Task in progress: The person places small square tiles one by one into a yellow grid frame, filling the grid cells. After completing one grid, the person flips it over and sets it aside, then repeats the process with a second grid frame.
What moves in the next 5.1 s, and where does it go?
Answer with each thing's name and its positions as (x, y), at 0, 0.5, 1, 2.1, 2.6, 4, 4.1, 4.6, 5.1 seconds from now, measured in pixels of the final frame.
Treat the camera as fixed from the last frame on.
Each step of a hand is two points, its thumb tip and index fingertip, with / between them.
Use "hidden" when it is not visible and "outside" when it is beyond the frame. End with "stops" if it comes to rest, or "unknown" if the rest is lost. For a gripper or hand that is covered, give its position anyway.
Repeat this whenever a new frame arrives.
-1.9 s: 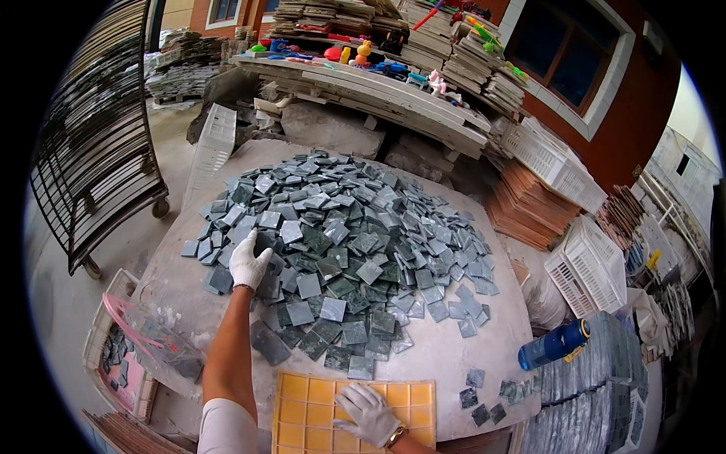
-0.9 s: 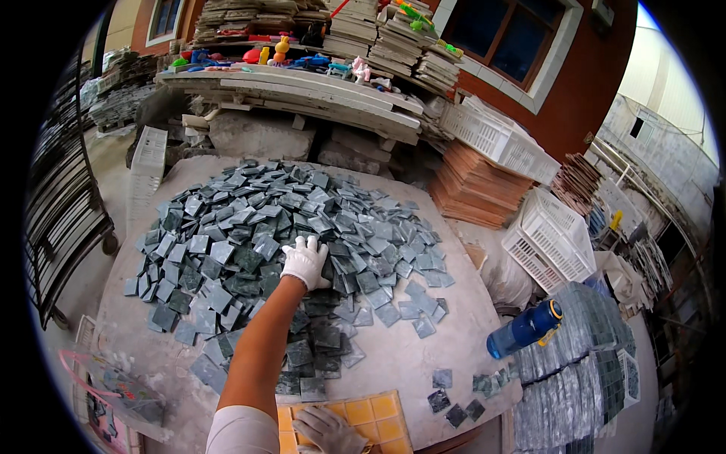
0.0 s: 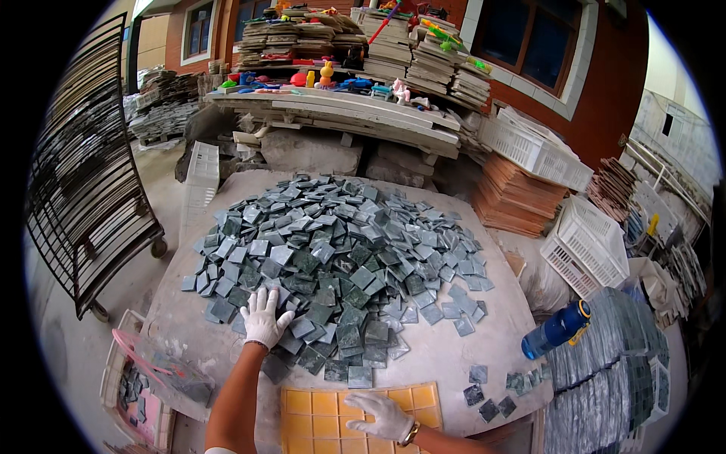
bunch of square stone tiles: (346, 338) (346, 338) (336, 332) (337, 329) (337, 329) (348, 378) (343, 392) (345, 413) (353, 435)
left hand: (291, 313)/(273, 290) (293, 322)/(276, 297) (285, 318)/(271, 295) (291, 320)/(276, 296) (290, 319)/(275, 295) (331, 376)/(334, 364) (331, 392)/(331, 390) (320, 384)/(306, 362) (363, 434)/(358, 424)
right hand: (347, 425)/(346, 401) (405, 267)/(423, 253) (349, 302)/(355, 276) (392, 246)/(402, 228) (367, 269)/(371, 250) (347, 358)/(343, 337) (343, 380)/(341, 359) (375, 360)/(389, 341) (362, 424)/(369, 417)

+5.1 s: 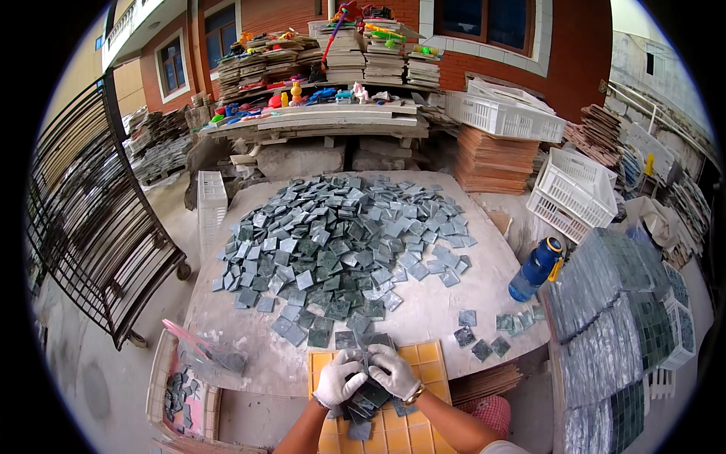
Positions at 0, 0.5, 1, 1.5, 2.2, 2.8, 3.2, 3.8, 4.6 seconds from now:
dark green square tile: hidden hidden hidden hidden hidden (340, 442) (339, 442) (342, 439) outside
dark green square tile: hidden hidden hidden hidden (412, 372) (415, 391) (427, 408) (425, 405) (448, 445)
left hand: (367, 377)/(364, 370) (319, 435)/(303, 417) (379, 402)/(364, 358) outside/(380, 434) (378, 421)/(361, 401) (347, 453)/(331, 433) (344, 453)/(331, 432) outside/(332, 430) outside/(314, 452)
right hand: (366, 370)/(373, 364) (439, 432)/(454, 411) (433, 434)/(446, 420) (442, 430)/(454, 413) (421, 375)/(421, 375) (427, 379)/(423, 375) (443, 401)/(435, 395) (431, 413)/(434, 390) outside/(447, 436)

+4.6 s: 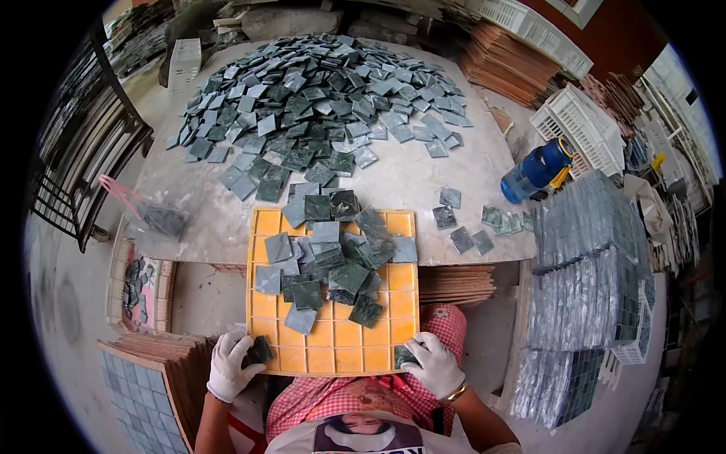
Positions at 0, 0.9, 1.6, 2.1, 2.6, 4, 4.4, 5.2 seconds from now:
dark green square tile: (365, 311) (365, 311) (374, 348) (371, 361) hidden (374, 360) stops
grey-green square tile: (301, 319) (301, 319) (296, 334) (293, 361) hidden (290, 361) stops
dark green square tile: (307, 295) (307, 295) (307, 295) (307, 295) (309, 319) (319, 361) stops
dark green square tile: hidden hidden (350, 277) (350, 277) (350, 277) (352, 289) (351, 356) (347, 361)
dark green square tile: hidden hidden (297, 291) (297, 291) (297, 291) (299, 293) (301, 313) (347, 335)
left hand: (259, 368)/(250, 343) (270, 373)/(263, 347) (303, 347)/(291, 313) (290, 374)/(291, 350) (290, 344)/(290, 326) (303, 309)/(299, 278) (305, 329)/(297, 300) (340, 352)/(340, 326)
right hand: (403, 369)/(405, 344) (377, 347)/(381, 323) (378, 359)/(381, 329) (372, 375)/(372, 349) (321, 334)/(318, 302) (349, 309)/(362, 273) (353, 374)/(351, 345) (347, 306)/(357, 269)

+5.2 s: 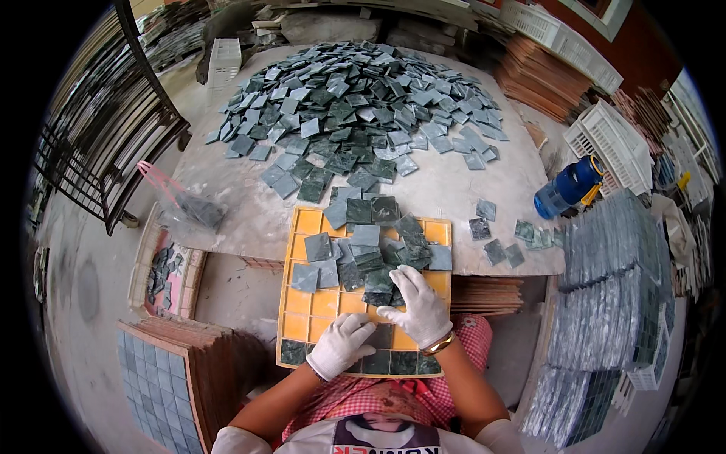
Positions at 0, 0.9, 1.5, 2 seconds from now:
dark green square tile: (399, 291) (405, 336) stops
dark green square tile: (379, 280) (379, 280) (381, 292) (445, 310)
left hand: (370, 353)/(374, 327) (356, 346)/(357, 332) (411, 385)/(422, 349) (368, 360)/(363, 330)
right hand: (383, 308)/(397, 272) (408, 347)/(408, 324) (380, 307)/(382, 275) (434, 328)/(450, 297)

